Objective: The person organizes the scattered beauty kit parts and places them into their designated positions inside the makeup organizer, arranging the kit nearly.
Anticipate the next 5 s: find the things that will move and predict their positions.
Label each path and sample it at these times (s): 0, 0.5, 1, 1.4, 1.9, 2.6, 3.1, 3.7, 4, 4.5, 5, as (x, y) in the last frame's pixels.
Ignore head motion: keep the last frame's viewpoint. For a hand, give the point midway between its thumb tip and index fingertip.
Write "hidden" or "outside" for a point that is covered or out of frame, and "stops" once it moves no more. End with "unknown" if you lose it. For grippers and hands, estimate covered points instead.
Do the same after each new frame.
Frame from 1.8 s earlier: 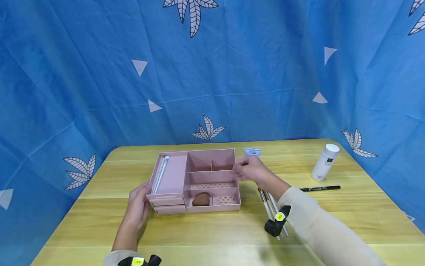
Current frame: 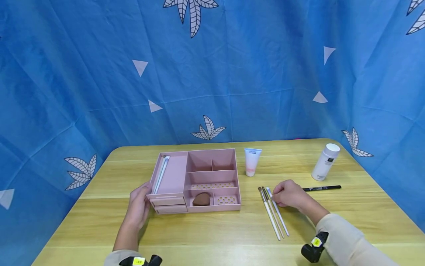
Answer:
white makeup brush with white bristles: (278, 211) (278, 211) (277, 211) (279, 211) (279, 209) (264, 199) (230, 186) (183, 166) (172, 168) (166, 171) (164, 176)
right hand: (273, 197) (273, 198) (273, 198) (273, 198) (274, 196) (259, 183) (229, 171) (187, 154) (178, 156) (173, 162) (172, 163)

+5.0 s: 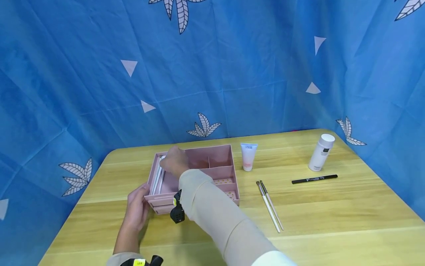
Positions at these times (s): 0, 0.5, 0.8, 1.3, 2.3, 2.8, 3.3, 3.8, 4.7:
right hand: (168, 163) (169, 162) (171, 159) (193, 153) (250, 163) (260, 178) (266, 188) stops

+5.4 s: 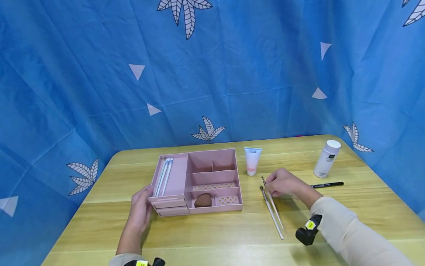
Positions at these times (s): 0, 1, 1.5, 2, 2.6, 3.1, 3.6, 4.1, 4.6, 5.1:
thin beige makeup brush with dark tip: (272, 202) (232, 194) (206, 181) (185, 171) (175, 170) (172, 171) (172, 173) (172, 177) stops
right hand: (266, 187) (230, 176) (207, 165) (189, 156) (179, 155) (180, 157) (179, 159) (180, 160) (185, 156) (201, 154)

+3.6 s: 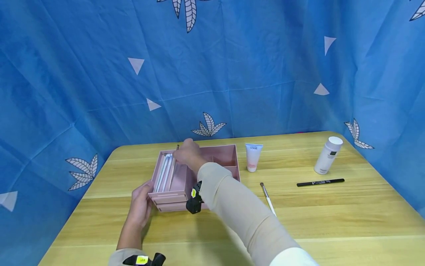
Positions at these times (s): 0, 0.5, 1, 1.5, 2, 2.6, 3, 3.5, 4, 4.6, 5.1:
right hand: (180, 155) (180, 156) (185, 153) (202, 151) (215, 152) (240, 159) (246, 165) (251, 169) (259, 179) (266, 188) (265, 193)

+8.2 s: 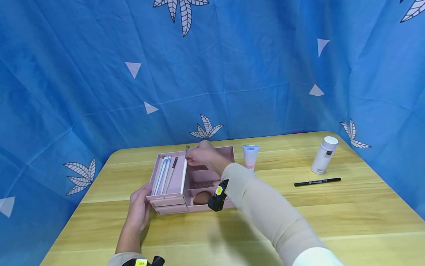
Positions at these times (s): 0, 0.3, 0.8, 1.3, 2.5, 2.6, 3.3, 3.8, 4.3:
right hand: (188, 155) (187, 153) (185, 155) (185, 157) (189, 154) (192, 153) (214, 147) (244, 150) (274, 159)

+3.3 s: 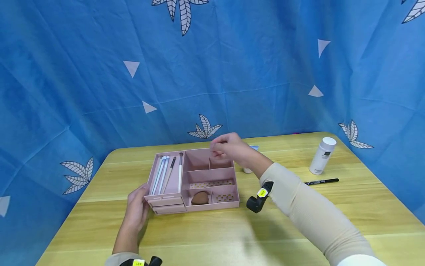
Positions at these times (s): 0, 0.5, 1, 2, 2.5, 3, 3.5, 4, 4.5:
right hand: (212, 147) (242, 151) (273, 160) (324, 170) (335, 172) (332, 176) (329, 184) stops

